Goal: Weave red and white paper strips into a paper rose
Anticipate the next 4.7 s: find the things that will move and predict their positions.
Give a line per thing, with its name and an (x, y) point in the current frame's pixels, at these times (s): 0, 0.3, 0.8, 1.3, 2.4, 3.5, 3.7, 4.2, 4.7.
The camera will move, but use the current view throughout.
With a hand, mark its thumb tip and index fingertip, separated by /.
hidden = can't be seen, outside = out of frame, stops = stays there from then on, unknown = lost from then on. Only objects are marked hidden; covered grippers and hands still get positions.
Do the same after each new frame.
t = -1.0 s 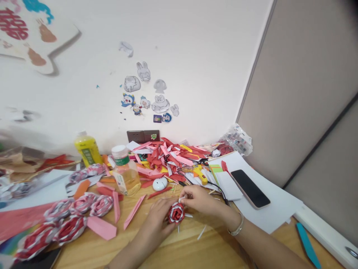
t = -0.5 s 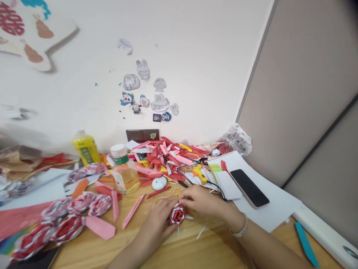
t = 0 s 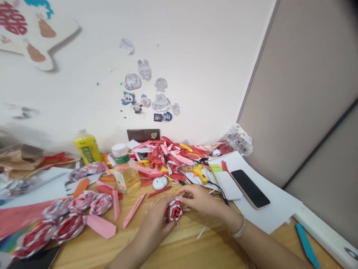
red and white paper rose: (175, 211) (174, 210) (172, 208) (171, 207) (170, 211) (172, 212) (171, 214) (171, 218) (172, 217)
left hand: (175, 217)/(179, 201) (177, 218)/(177, 200) (175, 215)/(174, 196) (175, 212)/(173, 197) (176, 220)/(174, 202) (174, 219)/(176, 201) (174, 220)/(175, 202) (178, 226)/(177, 202) (179, 224)/(177, 205)
right hand: (180, 200)/(176, 200) (179, 202)/(174, 202) (179, 202)/(168, 199) (179, 200)/(172, 197) (176, 201)/(170, 201) (174, 198)/(176, 195) (173, 201)/(176, 199) (173, 204)/(175, 202) (174, 205)/(176, 200)

